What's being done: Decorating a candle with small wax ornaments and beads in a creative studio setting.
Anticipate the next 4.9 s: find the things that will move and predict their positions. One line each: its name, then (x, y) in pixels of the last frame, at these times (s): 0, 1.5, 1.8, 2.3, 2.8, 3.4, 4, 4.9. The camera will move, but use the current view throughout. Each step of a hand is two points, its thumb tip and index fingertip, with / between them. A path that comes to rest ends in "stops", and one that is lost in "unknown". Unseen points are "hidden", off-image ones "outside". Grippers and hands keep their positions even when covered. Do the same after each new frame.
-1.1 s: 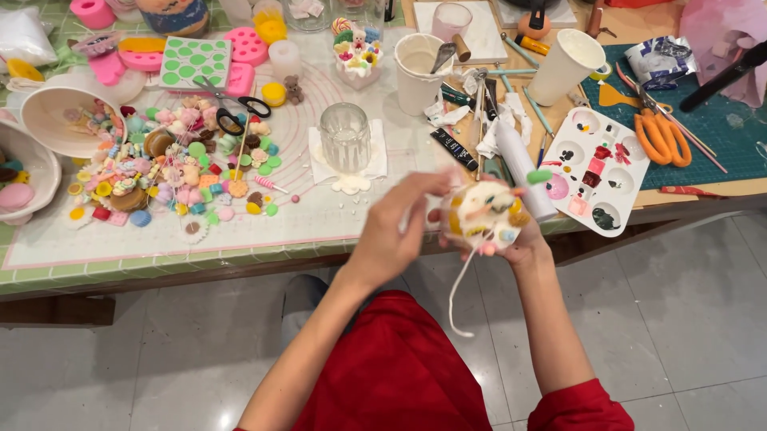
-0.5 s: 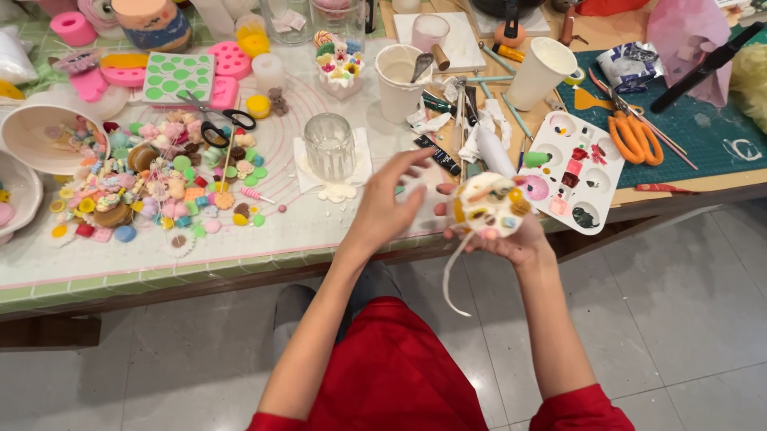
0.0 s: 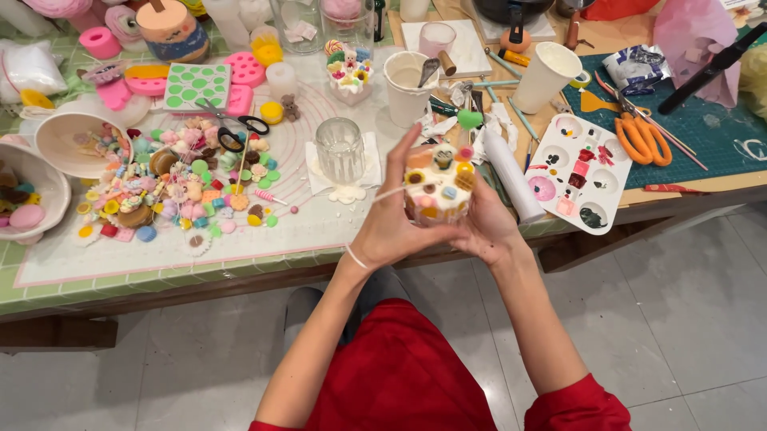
decorated yellow and white candle: (439, 187) (410, 136) (412, 137) (390, 125) (309, 52) outside (403, 28) outside
metal spoon: (427, 74) (427, 74) (427, 74) (427, 74) (427, 74) (442, 44) outside outside
left hand: (463, 238)/(416, 126) (404, 152)/(389, 88) (406, 150)/(390, 85) (387, 128)/(375, 75) (283, 23)/(302, 15) outside (393, 17)/(379, 20) outside
right hand: (469, 164)/(426, 167) (427, 172)/(466, 120) (427, 177)/(465, 120) (458, 159)/(452, 127) (423, 89)/(440, 59) (463, 17)/(458, 22) outside outside

